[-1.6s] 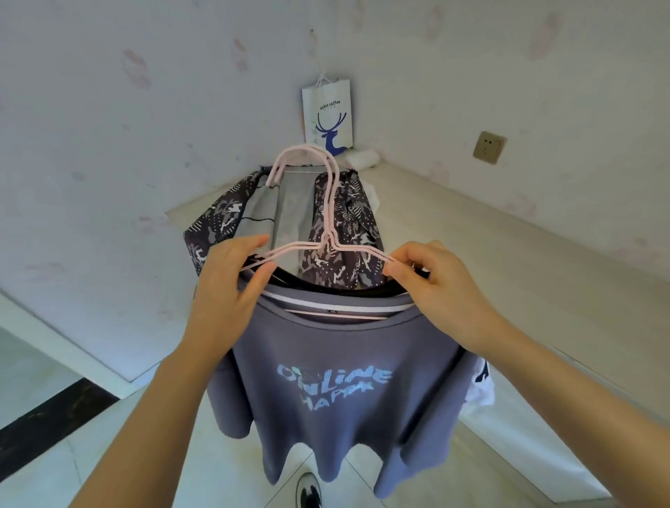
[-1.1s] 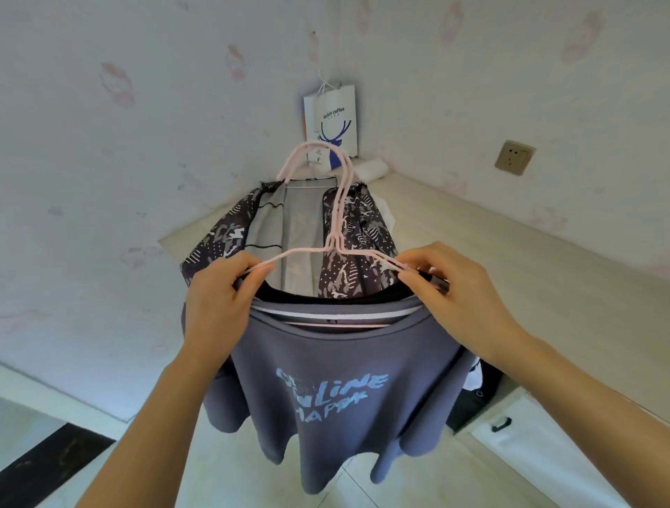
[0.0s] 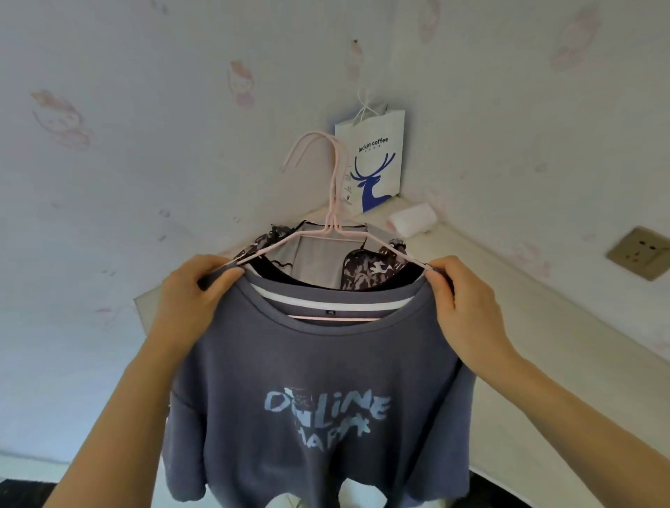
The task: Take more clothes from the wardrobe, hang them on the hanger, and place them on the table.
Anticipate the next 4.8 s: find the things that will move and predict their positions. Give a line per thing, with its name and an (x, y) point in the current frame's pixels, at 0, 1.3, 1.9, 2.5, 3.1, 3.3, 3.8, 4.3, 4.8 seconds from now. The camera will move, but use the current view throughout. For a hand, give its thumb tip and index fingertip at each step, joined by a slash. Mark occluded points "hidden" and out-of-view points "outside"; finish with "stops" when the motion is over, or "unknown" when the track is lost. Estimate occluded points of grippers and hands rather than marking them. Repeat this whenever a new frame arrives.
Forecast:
gray printed T-shirt bunch on pink hangers: (325, 398) (331, 321) (331, 322) (330, 326) (326, 328) (323, 332) (314, 340) stops
left hand: (236, 268)/(237, 267) (273, 231)/(275, 235) (277, 224)/(275, 229) (288, 242)/(282, 231) (313, 323)/(308, 306) (319, 368)/(315, 346) (325, 463)/(330, 442) outside outside
right hand: (431, 269)/(424, 277) (381, 227)/(377, 233) (376, 225)/(376, 229) (367, 240)/(373, 229) (364, 335)/(374, 315) (369, 381)/(378, 355) (366, 493)/(381, 457) outside outside

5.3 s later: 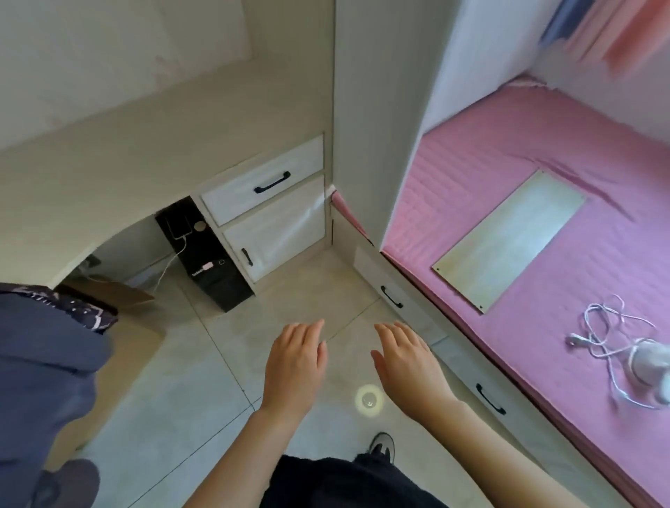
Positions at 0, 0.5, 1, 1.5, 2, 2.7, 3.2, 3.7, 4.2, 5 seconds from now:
black shorts and top on hangers: hidden (379, 19) (379, 19) (379, 19) (379, 19) (379, 19) (379, 19) (374, 12) (369, 14) outside
left hand: (324, 343)/(322, 322) (459, 312)/(450, 299) (476, 210)/(470, 202) (468, 151)/(466, 136) (461, 49)/(456, 38) outside outside outside outside outside
right hand: (373, 358)/(381, 331) (499, 336)/(507, 314) (502, 236)/(511, 217) (495, 151)/(498, 138) (490, 62)/(488, 51) outside outside outside outside outside

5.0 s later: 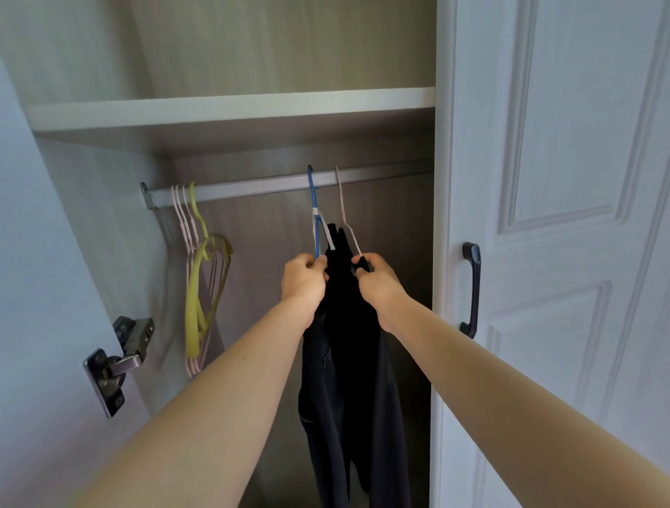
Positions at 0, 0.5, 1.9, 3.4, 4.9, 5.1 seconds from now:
black shorts and top on hangers: (351, 372) (342, 379) outside hidden hidden hidden
left hand: (321, 254)/(327, 269) (303, 254)/(311, 271) unknown

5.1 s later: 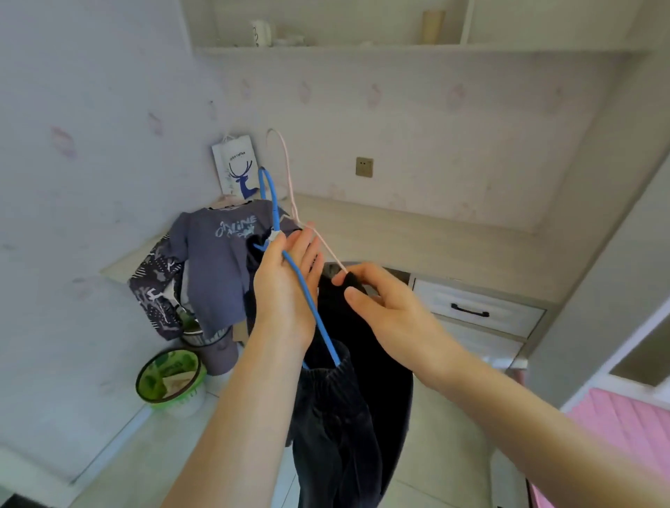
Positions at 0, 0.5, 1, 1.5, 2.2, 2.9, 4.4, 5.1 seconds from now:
black shorts and top on hangers: (345, 398) (305, 375) (305, 319) (292, 280) (265, 265) (234, 246) (241, 237) (238, 236)
left hand: (282, 235)/(303, 229) (236, 226)/(243, 225) (267, 199)/(263, 203) (270, 198)/(266, 183) (207, 192)/(207, 198) (173, 169)/(171, 181) (198, 185)/(194, 198) (186, 183)/(181, 186)
right hand: (348, 287)/(333, 283) (290, 286)/(281, 290) (289, 241)/(298, 246) (285, 202)/(294, 208) (268, 173)/(275, 180) (263, 168)/(264, 168) (253, 174)/(254, 176) (246, 170)/(247, 172)

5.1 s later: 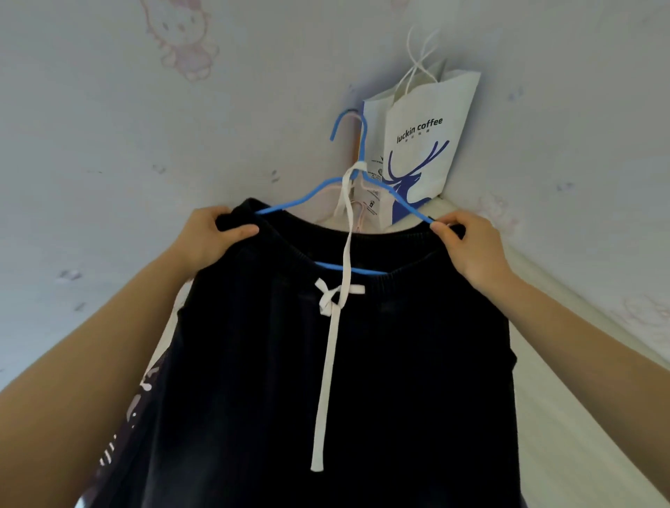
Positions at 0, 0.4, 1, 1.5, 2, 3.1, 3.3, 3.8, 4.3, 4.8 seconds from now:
black shorts and top on hangers: (345, 382) (349, 373) (348, 375) (345, 388) (340, 407) (311, 442) stops
left hand: (259, 228)/(247, 226) (285, 239)/(269, 233) (283, 249)/(272, 243) (288, 259)/(275, 243) (321, 351)/(316, 320) outside outside outside unknown
right hand: (435, 221)/(433, 223) (428, 236)/(429, 239) (415, 248)/(415, 250) (415, 262)/(420, 259) (405, 353)/(412, 326) outside outside unknown

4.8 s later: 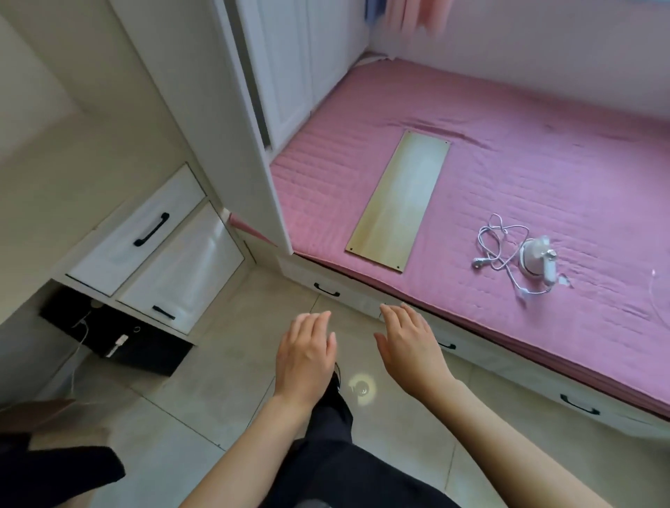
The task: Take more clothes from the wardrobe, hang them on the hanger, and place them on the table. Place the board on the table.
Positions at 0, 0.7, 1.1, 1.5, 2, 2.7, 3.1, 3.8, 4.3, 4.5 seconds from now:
wooden board: (401, 199) (401, 199) (401, 199) (401, 199) (401, 199) (401, 209) (401, 209) (386, 245) stops
left hand: (331, 334)/(325, 317) (331, 203)/(328, 193) (345, 184)/(343, 175) (372, 168)/(368, 162) (373, 188)/(371, 184) (372, 208)/(365, 201) (374, 213)/(363, 205) (351, 258)/(342, 253) (363, 233)/(352, 226) (364, 236)/(351, 230)
right hand: (378, 339)/(387, 311) (368, 215)/(376, 199) (383, 186)/(388, 173) (419, 176)/(422, 164) (421, 194)/(425, 193) (415, 212)/(421, 214) (413, 213)/(415, 217) (400, 257)/(401, 263) (414, 233)/(413, 235) (405, 233)/(410, 239)

